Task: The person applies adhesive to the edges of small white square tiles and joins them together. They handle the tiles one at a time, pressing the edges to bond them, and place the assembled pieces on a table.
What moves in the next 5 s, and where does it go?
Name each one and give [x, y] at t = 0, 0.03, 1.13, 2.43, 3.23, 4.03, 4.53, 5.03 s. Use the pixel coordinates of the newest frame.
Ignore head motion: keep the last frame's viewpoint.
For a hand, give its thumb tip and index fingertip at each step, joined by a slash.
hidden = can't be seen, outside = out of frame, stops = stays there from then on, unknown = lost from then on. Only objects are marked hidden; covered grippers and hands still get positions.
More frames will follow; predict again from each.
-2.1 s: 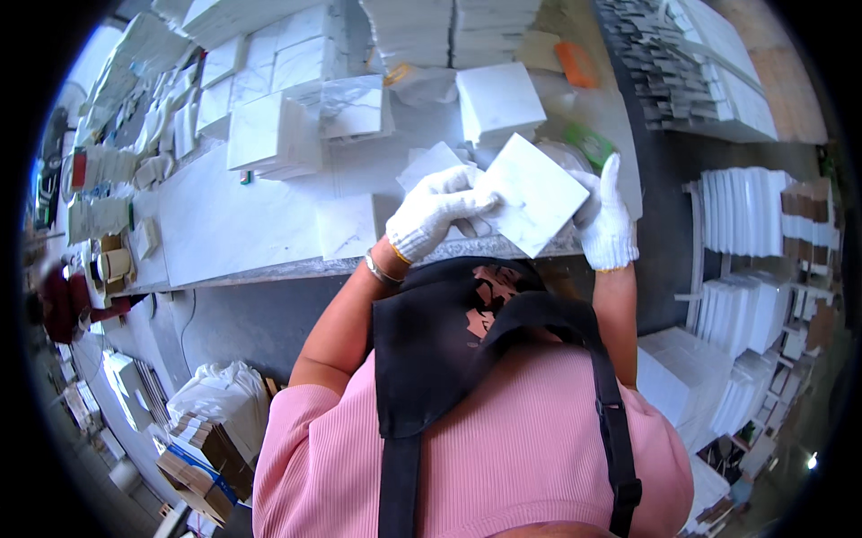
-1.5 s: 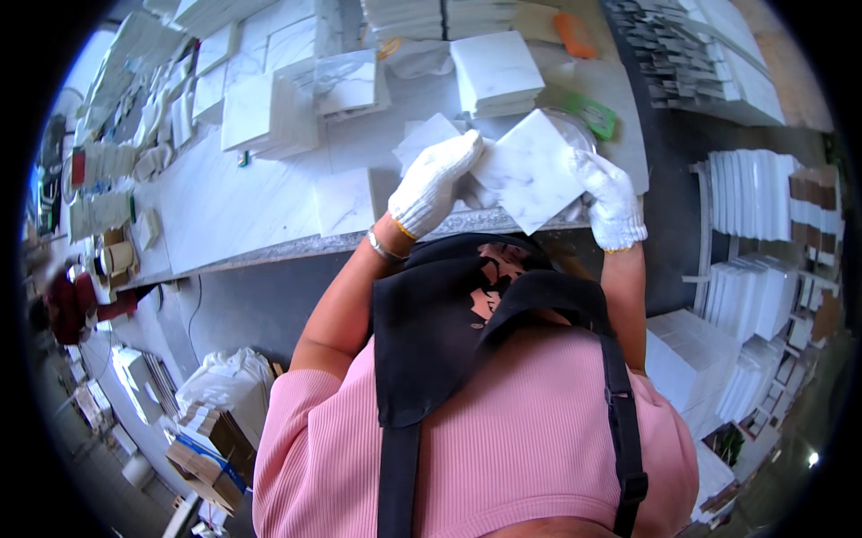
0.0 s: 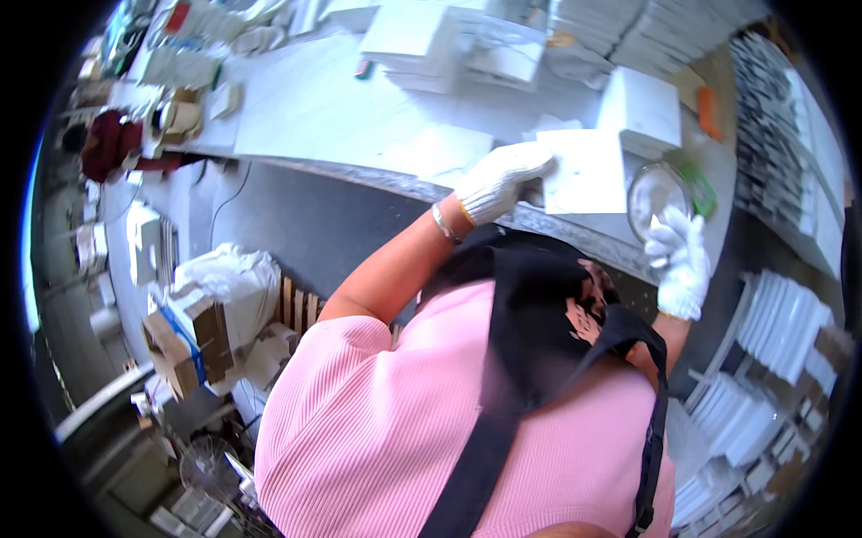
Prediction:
white square marble tile: [582, 171] [558, 167] [447, 156] stops
white square marble tile: [649, 108] [649, 108] [649, 108] [626, 135] [640, 189] [629, 194] [624, 209] [639, 210]
left hand: [545, 156]/[551, 167] [522, 152]/[530, 165] [536, 135]/[535, 119] [599, 131]/[596, 134] [591, 136]/[612, 165] [616, 190]/[624, 181] [628, 203]/[633, 190] [628, 218]/[636, 190]
right hand: [696, 221]/[663, 214] [698, 222]/[663, 214] [683, 172]/[675, 161] [659, 180]/[649, 169] [676, 197]/[667, 181] [654, 211]/[652, 195] [649, 208]/[647, 196] [653, 220]/[657, 206]

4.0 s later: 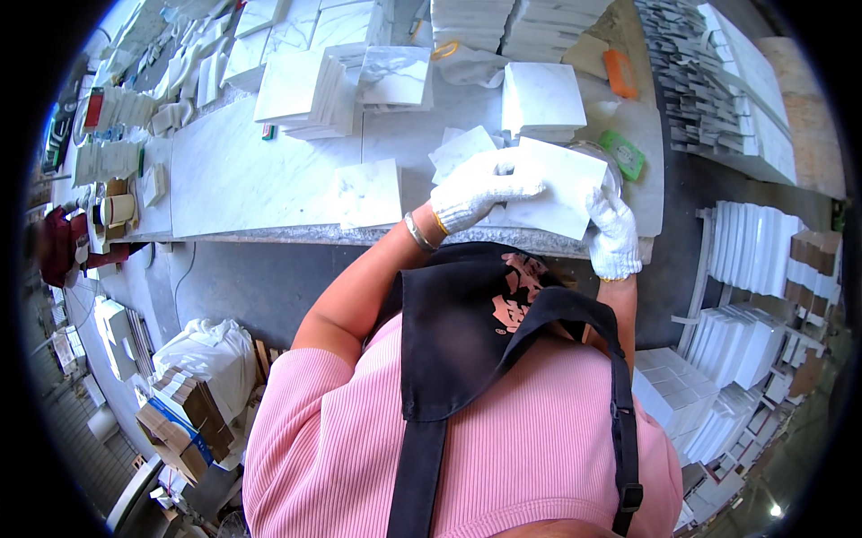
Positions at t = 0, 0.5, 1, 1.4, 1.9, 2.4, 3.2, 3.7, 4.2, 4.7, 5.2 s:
white square marble tile: [554, 187] [551, 204] [567, 200] [574, 200] [586, 194] [588, 197] [585, 120] [563, 99] [569, 100] stops
orange sanding block: [620, 74] [620, 74] [620, 74] [620, 74] [620, 74] [620, 74] [617, 68] [627, 74] [631, 127] [617, 120] [610, 108]
left hand: [538, 188]/[546, 175] [552, 198]/[557, 182] [555, 213]/[559, 181] [562, 205]/[564, 175] [558, 185]/[562, 180] [560, 175]/[564, 170] [541, 94]/[534, 84] [540, 73]/[536, 67] [557, 144]/[560, 73] [560, 134]/[566, 72] [564, 135]/[570, 71]
right hand: [585, 194]/[580, 178] [578, 194]/[575, 181] [586, 203]/[588, 187] [597, 201]/[593, 188] [598, 206]/[589, 195] [596, 217]/[588, 208] [608, 77]/[627, 64] [620, 85]/[630, 64] [626, 142]/[625, 114] [610, 128]/[613, 108] [597, 122]/[613, 96]

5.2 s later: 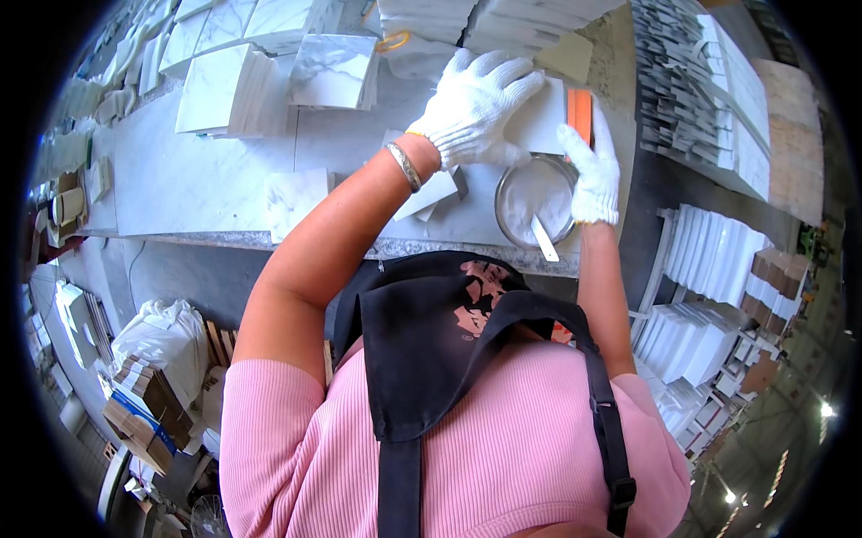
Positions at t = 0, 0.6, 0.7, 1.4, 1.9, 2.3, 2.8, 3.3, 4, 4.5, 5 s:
orange sanding block: [579, 121] [589, 139] [582, 137] [575, 130] [578, 125] [600, 135] [585, 141] [578, 126] [577, 117] [580, 126] [591, 150]
right hand: [561, 134]/[586, 105] [584, 138]/[594, 114] [573, 132]/[586, 109] [562, 131]/[586, 104] [570, 128]/[582, 103] [594, 136]/[598, 116] [578, 138]/[586, 114] [562, 129]/[573, 108] [564, 120]/[580, 99] [570, 130]/[582, 108] [580, 144]/[581, 123]

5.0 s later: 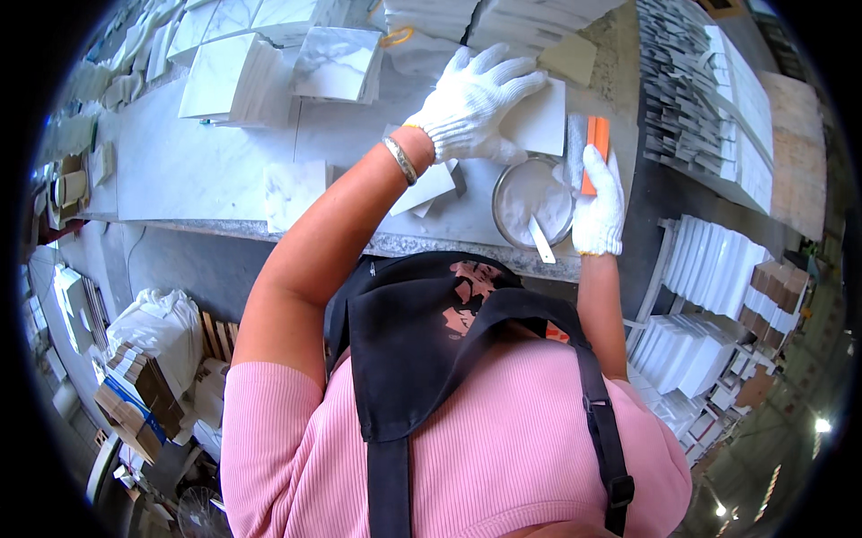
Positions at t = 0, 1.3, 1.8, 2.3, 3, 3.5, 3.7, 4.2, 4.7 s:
orange sanding block: [594, 152] [580, 150] [582, 122] [584, 105] [583, 126] [580, 122] [578, 135] [579, 118] [577, 129]
right hand: [584, 147]/[587, 128] [568, 137]/[587, 118] [568, 120]/[591, 105] [573, 104]/[601, 88] [571, 121]/[593, 104] [571, 119]/[589, 104] [565, 127]/[589, 111] [568, 116]/[581, 101] [566, 125]/[583, 110]

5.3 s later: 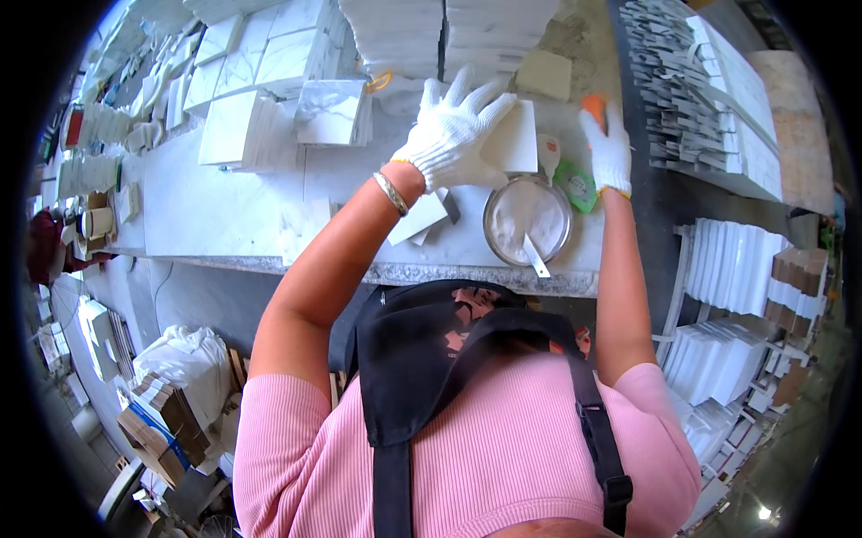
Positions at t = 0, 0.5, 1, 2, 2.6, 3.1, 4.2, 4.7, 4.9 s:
white square marble tile: [502, 136] [509, 127] [494, 137] [458, 155] [468, 150] [461, 147] [459, 153] [463, 148] [475, 149]
left hand: [496, 168]/[510, 97] [509, 165]/[515, 87] [506, 182]/[478, 90] [474, 196]/[436, 118] [477, 193]/[443, 106] [473, 192]/[441, 104] [471, 197]/[440, 107] [478, 191]/[437, 104] [488, 189]/[448, 106]
right hand: [578, 113]/[601, 101] [532, 134]/[544, 120] [567, 159]/[553, 125] [534, 132]/[528, 115] [542, 127]/[541, 110] [536, 135]/[536, 101] [549, 133]/[552, 117] [570, 130]/[559, 131] [538, 155]/[520, 153]

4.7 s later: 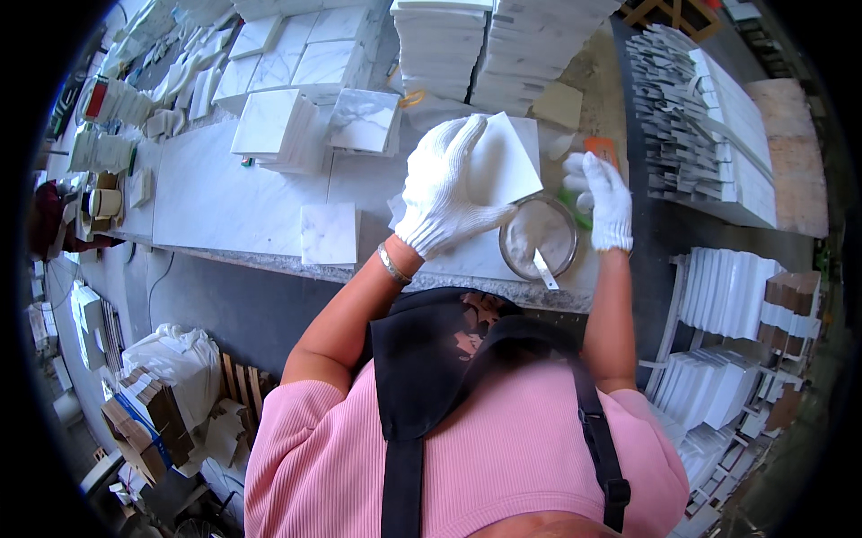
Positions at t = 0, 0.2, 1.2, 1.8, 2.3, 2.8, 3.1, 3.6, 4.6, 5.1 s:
white square marble tile: [497, 163] [508, 164] [487, 208] [490, 209] [485, 207] [488, 209] [492, 214] [490, 225] [494, 234] [490, 226]
left hand: [506, 203]/[480, 120] [514, 203]/[491, 123] [475, 198]/[473, 183] [480, 189]/[481, 186] [472, 195]/[475, 184] [474, 204]/[475, 178] [474, 215]/[475, 183] [482, 210]/[483, 194] [492, 236]/[487, 206] [482, 217]/[481, 196]
right hand: [587, 158]/[576, 159] [561, 175]/[543, 174] [566, 204]/[552, 202] [559, 199]/[552, 171] [580, 216]/[565, 199] [570, 223]/[558, 198] [564, 229]/[557, 199] [537, 221]/[536, 208] [535, 197]/[531, 186] [567, 212]/[555, 198]

